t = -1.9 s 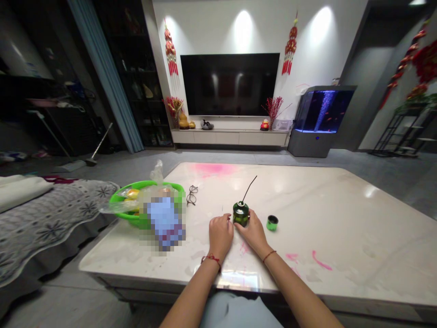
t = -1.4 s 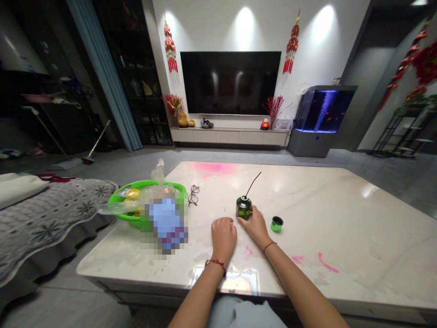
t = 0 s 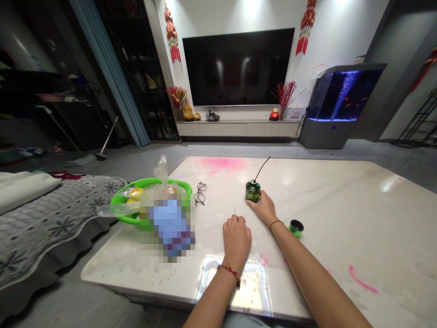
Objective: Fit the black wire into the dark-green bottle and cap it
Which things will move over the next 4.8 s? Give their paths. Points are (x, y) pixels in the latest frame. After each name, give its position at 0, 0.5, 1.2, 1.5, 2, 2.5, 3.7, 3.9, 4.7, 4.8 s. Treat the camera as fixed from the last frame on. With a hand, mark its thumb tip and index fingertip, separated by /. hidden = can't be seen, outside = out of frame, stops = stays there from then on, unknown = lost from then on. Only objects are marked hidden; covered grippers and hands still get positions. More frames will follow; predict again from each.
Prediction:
dark-green glass bottle: (253, 191) (252, 191) (251, 189) (251, 187) (250, 186) (250, 185) stops
left hand: (244, 227)/(245, 225) (245, 215)/(244, 215) (241, 212)/(240, 211) (241, 212)/(240, 211) (241, 212)/(241, 211) (241, 212)/(241, 210) stops
right hand: (248, 201)/(256, 193) (248, 200)/(256, 192) (248, 199)/(255, 191) (247, 198)/(255, 190) (245, 196)/(255, 192) (245, 194)/(254, 190) (246, 191)/(254, 189) stops

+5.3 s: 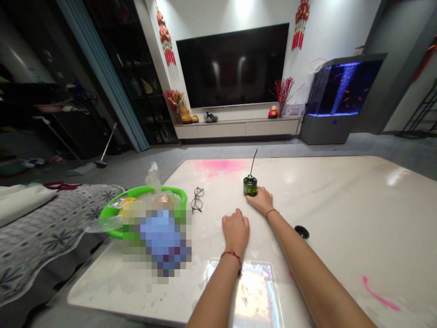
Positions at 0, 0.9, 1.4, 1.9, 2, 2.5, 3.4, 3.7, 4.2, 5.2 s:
thin black wire: (253, 161) (252, 161) (247, 161) (246, 161) (247, 161) (242, 163) (240, 165) (241, 166) (241, 166) (248, 168)

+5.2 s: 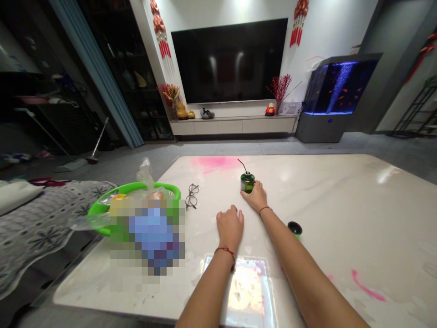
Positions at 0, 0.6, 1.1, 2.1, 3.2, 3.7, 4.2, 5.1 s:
thin black wire: (243, 165) (250, 166) (253, 165) (253, 166) (258, 161) stops
right hand: (243, 191)/(252, 182) (244, 191)/(253, 181) (243, 192)/(250, 181) (241, 191)/(252, 180) (251, 167)/(252, 169) (246, 172)/(255, 171) (243, 189)/(250, 182) (242, 191)/(251, 182)

